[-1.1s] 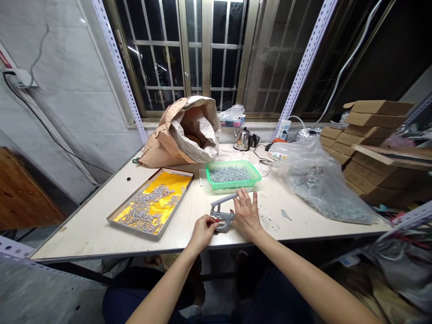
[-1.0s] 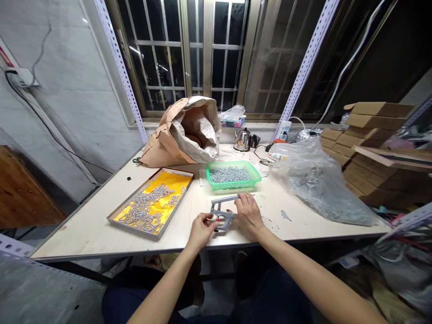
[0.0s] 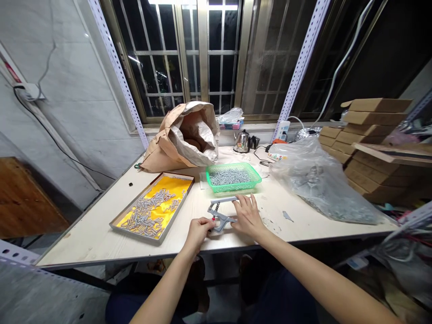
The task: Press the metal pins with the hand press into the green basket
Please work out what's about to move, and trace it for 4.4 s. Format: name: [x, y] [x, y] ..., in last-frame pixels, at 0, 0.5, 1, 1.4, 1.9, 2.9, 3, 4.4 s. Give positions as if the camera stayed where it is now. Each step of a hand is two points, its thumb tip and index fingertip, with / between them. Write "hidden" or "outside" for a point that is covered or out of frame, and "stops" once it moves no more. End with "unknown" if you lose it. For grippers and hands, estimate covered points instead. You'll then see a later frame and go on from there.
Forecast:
grey metal hand press: [223, 218] [241, 223] [237, 225] [231, 219] [227, 220] [224, 222] [224, 222] [235, 220]
small metal pin: [214, 221] [220, 174] hidden hidden hidden hidden hidden hidden
small metal pin: hidden hidden hidden [203, 218] [206, 230] [214, 229] [214, 229] [205, 213]
left hand: [218, 223]/[217, 226] [216, 177]/[215, 175] unknown
right hand: [232, 218]/[232, 203] [250, 225]/[250, 210] [246, 225]/[245, 211] [242, 217]/[237, 203] [236, 215]/[231, 201] [231, 220]/[229, 199] [230, 220]/[228, 199] [239, 216]/[241, 204]

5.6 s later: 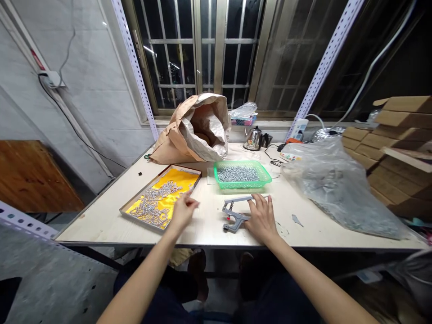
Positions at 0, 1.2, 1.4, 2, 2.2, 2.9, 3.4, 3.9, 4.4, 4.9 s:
grey metal hand press: [239, 217] [236, 218] [236, 218] [234, 220] [232, 218] [228, 214] [246, 222] [244, 223] [241, 220] [237, 219]
small metal pin: [198, 202] [226, 221] [225, 221] [224, 223] [223, 223] [218, 220] [230, 170] hidden hidden hidden
small metal pin: hidden hidden hidden hidden hidden hidden hidden hidden [220, 217] [227, 224]
left hand: [196, 202]/[191, 190] [227, 220]/[211, 201] [225, 221]/[212, 200] [225, 224]/[211, 200] [221, 221]/[207, 202] [221, 221]/[220, 226] [227, 172]/[223, 169] [180, 198]/[180, 194] [219, 214]/[214, 206] [227, 225]/[219, 208]
right hand: [245, 214]/[247, 202] [245, 217]/[247, 197] [245, 217]/[247, 197] [243, 215]/[242, 199] [240, 212]/[240, 205] [234, 207]/[236, 198] [253, 220]/[255, 209] [250, 219]/[253, 209] [248, 215]/[248, 201] [246, 219]/[247, 198]

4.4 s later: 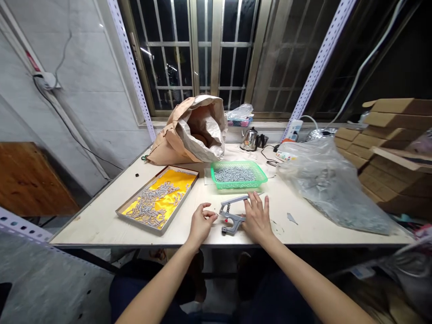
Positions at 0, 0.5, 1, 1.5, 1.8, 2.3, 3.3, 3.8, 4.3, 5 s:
grey metal hand press: [237, 219] [234, 217] [233, 219] [232, 219] [231, 215] [222, 211] [235, 219] stops
small metal pin: [217, 216] [223, 223] [222, 223] [222, 226] [213, 215] [212, 217] hidden hidden hidden hidden
left hand: [216, 213]/[210, 205] [223, 224]/[216, 207] [221, 226]/[215, 202] [222, 228]/[213, 203] [213, 213]/[203, 203] [215, 218]/[215, 222] [175, 188]/[178, 186] [186, 186]/[184, 185] [171, 207]/[173, 207] [216, 217]/[213, 214]
right hand: [244, 214]/[244, 200] [242, 217]/[243, 197] [241, 216]/[243, 196] [242, 214]/[241, 201] [240, 214]/[240, 210] [227, 205]/[231, 200] [240, 218]/[244, 206] [242, 219]/[244, 206] [241, 218]/[243, 206] [238, 216]/[240, 197]

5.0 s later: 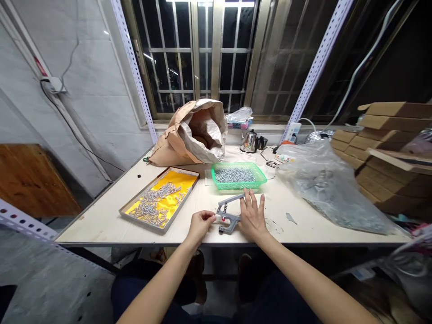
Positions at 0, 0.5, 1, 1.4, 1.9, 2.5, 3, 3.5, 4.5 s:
grey metal hand press: [233, 218] [231, 216] [231, 216] [229, 213] [227, 210] [237, 213] [235, 217] [236, 218] [232, 214]
small metal pin: [215, 217] [222, 221] [221, 222] [218, 216] [217, 216] [221, 179] hidden hidden hidden
left hand: [217, 216]/[213, 214] [221, 222]/[213, 204] [222, 224]/[210, 203] [214, 215]/[204, 203] [215, 214]/[217, 218] [224, 180]/[224, 181] [171, 198]/[173, 200] [170, 198]/[172, 196] [223, 220]/[215, 203]
right hand: [239, 216]/[240, 198] [238, 214]/[238, 193] [238, 213]/[238, 196] [237, 211]/[238, 205] [230, 207]/[235, 201] [240, 213]/[248, 201] [237, 216]/[244, 204] [239, 216]/[244, 203] [240, 212]/[241, 194]

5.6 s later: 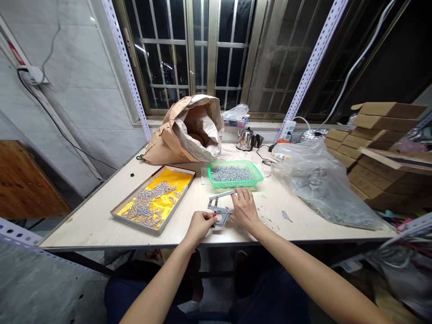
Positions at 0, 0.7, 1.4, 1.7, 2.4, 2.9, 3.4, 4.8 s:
grey metal hand press: [224, 211] [238, 219] [236, 217] [235, 217] [233, 217] stops
small metal pin: hidden hidden [186, 201] [194, 206] [213, 218] [223, 224] [222, 224] [210, 215]
left hand: [219, 218]/[216, 223] [182, 191]/[184, 192] [183, 202]/[186, 203] [196, 216]/[200, 219] [214, 217]/[212, 219] [227, 227]/[222, 226] [225, 227]/[223, 226] [211, 211]/[211, 217]
right hand: [229, 208]/[233, 198] [242, 217]/[246, 206] [238, 213]/[242, 201] [238, 212]/[240, 199] [240, 213]/[239, 197] [241, 216]/[240, 197] [241, 216]/[242, 196] [235, 211]/[238, 200]

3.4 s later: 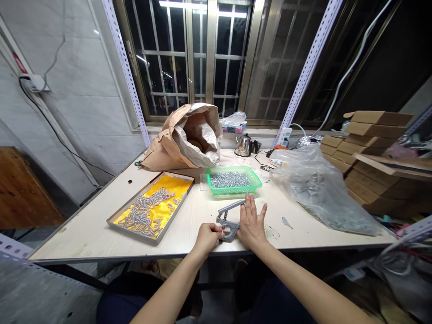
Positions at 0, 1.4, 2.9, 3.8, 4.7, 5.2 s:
grey metal hand press: [232, 225] [231, 222] [232, 225] [230, 224] [226, 215] [224, 221]
small metal pin: [222, 231] [210, 222] hidden hidden hidden hidden
small metal pin: hidden hidden [211, 227] [221, 229] [208, 217] [213, 226]
left hand: [225, 235]/[222, 234] [211, 218]/[211, 224] [213, 223]/[209, 226] [222, 231]/[220, 232] [209, 216]/[211, 223] [220, 225]/[216, 229]
right hand: [241, 223]/[242, 202] [235, 217]/[238, 206] [238, 224]/[238, 205] [235, 224]/[239, 204] [233, 218]/[237, 216] [232, 216]/[233, 206]

